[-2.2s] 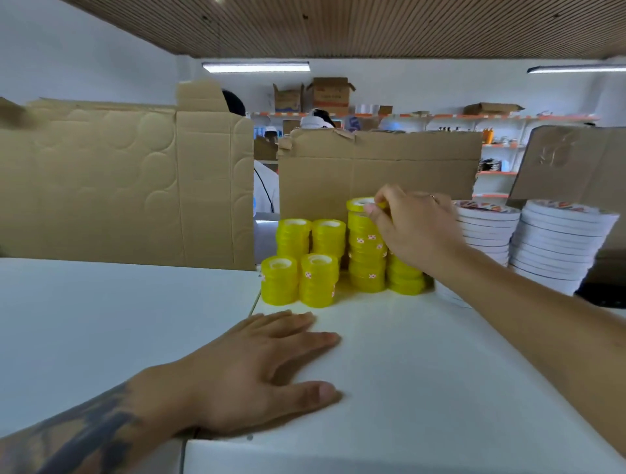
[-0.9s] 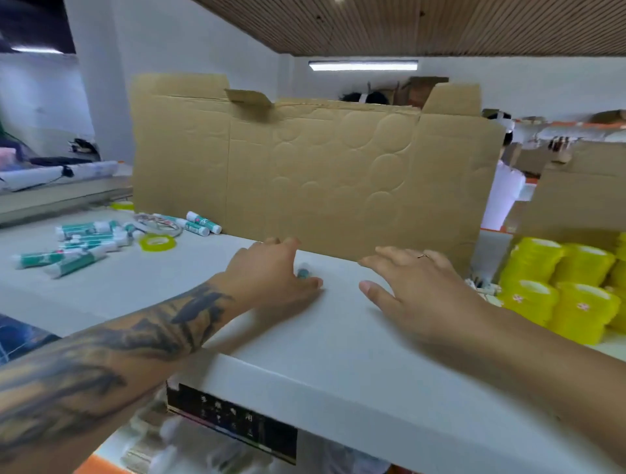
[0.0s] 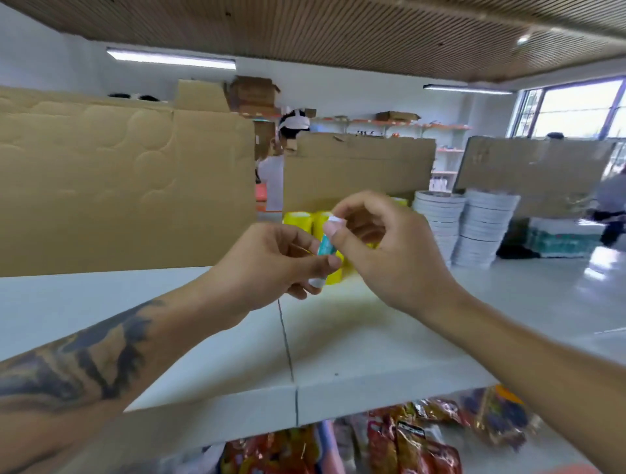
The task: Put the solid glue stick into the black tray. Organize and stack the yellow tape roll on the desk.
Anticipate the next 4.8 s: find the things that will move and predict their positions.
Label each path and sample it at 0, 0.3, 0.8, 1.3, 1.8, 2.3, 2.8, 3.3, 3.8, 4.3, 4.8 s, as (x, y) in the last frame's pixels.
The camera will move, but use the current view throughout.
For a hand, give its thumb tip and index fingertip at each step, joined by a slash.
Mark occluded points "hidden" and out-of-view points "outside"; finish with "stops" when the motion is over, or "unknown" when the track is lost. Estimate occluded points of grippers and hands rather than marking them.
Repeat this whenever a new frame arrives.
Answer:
green and white glue stick: (326, 250) (616, 264) outside (567, 217) (548, 227) (546, 230) (541, 232) (571, 236) outside hidden hidden
left hand: (337, 262)/(324, 263) (546, 277)/(502, 278) outside/(594, 285) (601, 286)/(564, 261) (601, 285)/(565, 260) (599, 285)/(562, 262) (598, 288)/(561, 266) (619, 299)/(557, 299) (380, 325)/(347, 292) outside/(18, 322) outside
right hand: (328, 223)/(334, 220) (511, 237)/(515, 232) outside (551, 206)/(557, 206) (535, 217)/(538, 216) (535, 216)/(534, 218) (536, 221)/(530, 223) (556, 240)/(550, 224) (485, 297)/(454, 256) (109, 344)/(116, 293) outside

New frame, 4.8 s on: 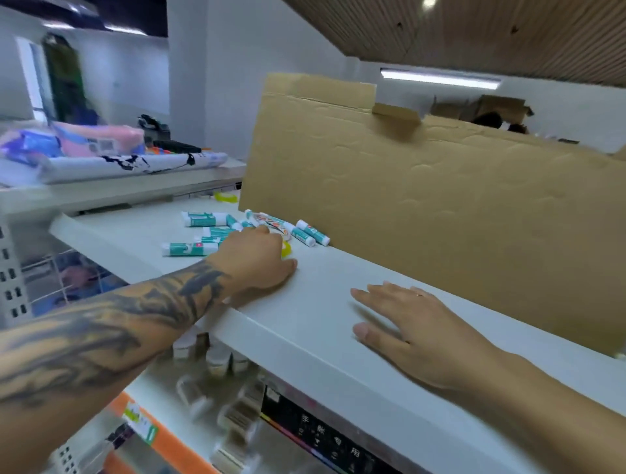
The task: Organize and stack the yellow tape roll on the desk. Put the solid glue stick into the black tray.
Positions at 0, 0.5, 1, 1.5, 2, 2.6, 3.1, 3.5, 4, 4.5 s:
small yellow tape roll: (285, 249) (349, 291) outside outside outside outside stops
green and white glue stick: (214, 258) (214, 258) (214, 258) (214, 258) (214, 258) (214, 258) (214, 258) (224, 250) (302, 246) (535, 304)
left hand: (299, 259)/(277, 243) (349, 294)/(343, 288) outside outside outside outside (391, 308)/(375, 285) (230, 256)/(216, 240) (290, 249)/(274, 264) (562, 321)/(533, 327)
right hand: (360, 324)/(351, 285) (416, 335)/(402, 291) outside outside outside outside (526, 362)/(496, 313) (307, 296)/(304, 261) (312, 264)/(310, 234) (561, 284)/(560, 265)

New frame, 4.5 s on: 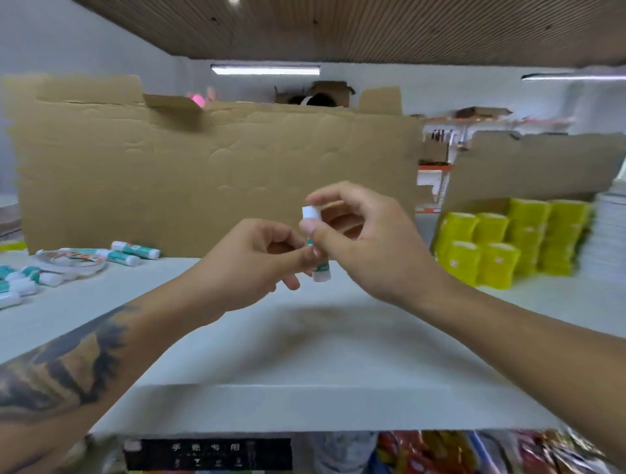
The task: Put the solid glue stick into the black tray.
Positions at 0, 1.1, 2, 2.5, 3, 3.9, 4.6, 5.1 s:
green and white glue stick: (316, 244) outside outside outside hidden hidden hidden hidden
green and white glue stick: outside outside outside outside outside outside outside (169, 245)
left hand: (326, 251)/(316, 263) outside outside outside outside (165, 310)/(158, 294) outside (163, 254)/(167, 247)
right hand: (309, 221)/(307, 206) outside outside outside outside (243, 319)/(229, 281) (99, 336)/(96, 297) (195, 261)/(197, 213)

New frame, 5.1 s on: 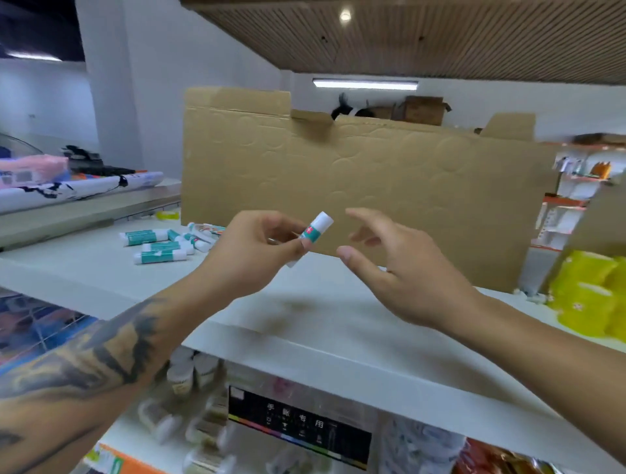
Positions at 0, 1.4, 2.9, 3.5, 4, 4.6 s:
green and white glue stick: (312, 234) outside hidden hidden hidden hidden
green and white glue stick: (160, 257) (160, 257) (160, 257) (160, 257) (174, 255) (179, 256)
left hand: (310, 239)/(313, 234) outside outside (351, 295)/(329, 279) (163, 251)/(174, 239) (183, 256)/(180, 248)
right hand: (343, 250)/(343, 210) outside outside (425, 322)/(382, 281) (281, 292)/(265, 268) (289, 308)/(278, 279)

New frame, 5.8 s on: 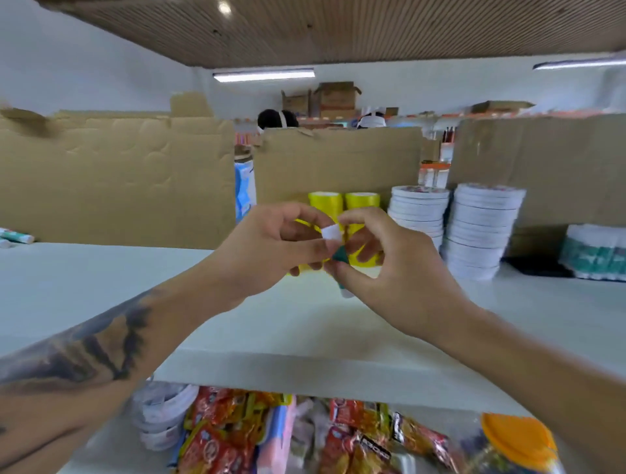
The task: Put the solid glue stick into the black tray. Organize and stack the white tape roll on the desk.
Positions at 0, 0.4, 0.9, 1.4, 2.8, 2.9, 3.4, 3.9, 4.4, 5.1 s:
green and white glue stick: (338, 256) (612, 265) (610, 219) (580, 239) (576, 240) (577, 240) (571, 243) hidden hidden hidden
left hand: (336, 242)/(329, 234) (514, 257)/(504, 238) (607, 322)/(577, 282) (608, 330)/(585, 293) (608, 331)/(582, 295) (609, 329)/(582, 295) (608, 330)/(581, 298) (462, 316)/(448, 285) (124, 300)/(156, 273) outside
right hand: (324, 265)/(335, 223) (514, 271)/(519, 233) (574, 216)/(586, 203) (563, 234)/(563, 230) (566, 221)/(567, 221) (567, 221)/(567, 222) (574, 228)/(563, 236) (541, 280)/(534, 252) (160, 304)/(186, 272) outside

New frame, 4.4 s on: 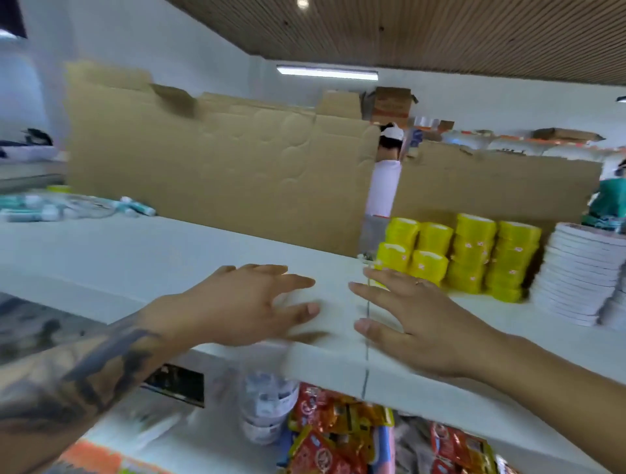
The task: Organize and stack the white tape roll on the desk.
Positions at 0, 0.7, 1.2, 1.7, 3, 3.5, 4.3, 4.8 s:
white tape roll: (90, 206) (90, 206) (90, 206) (85, 207) (229, 268) (507, 302) (625, 223) (602, 225)
left hand: (319, 306)/(318, 276) (58, 244)/(65, 233) (71, 208)/(61, 192) (84, 208)/(74, 190) (212, 289)/(233, 228) (533, 324)/(504, 263) outside/(568, 339) (594, 376)/(564, 333)
right hand: (365, 318)/(348, 280) (94, 264)/(113, 241) (71, 229)/(90, 213) (80, 223)/(101, 212) (228, 286)/(262, 249) (554, 324)/(534, 300) outside (620, 223)/outside

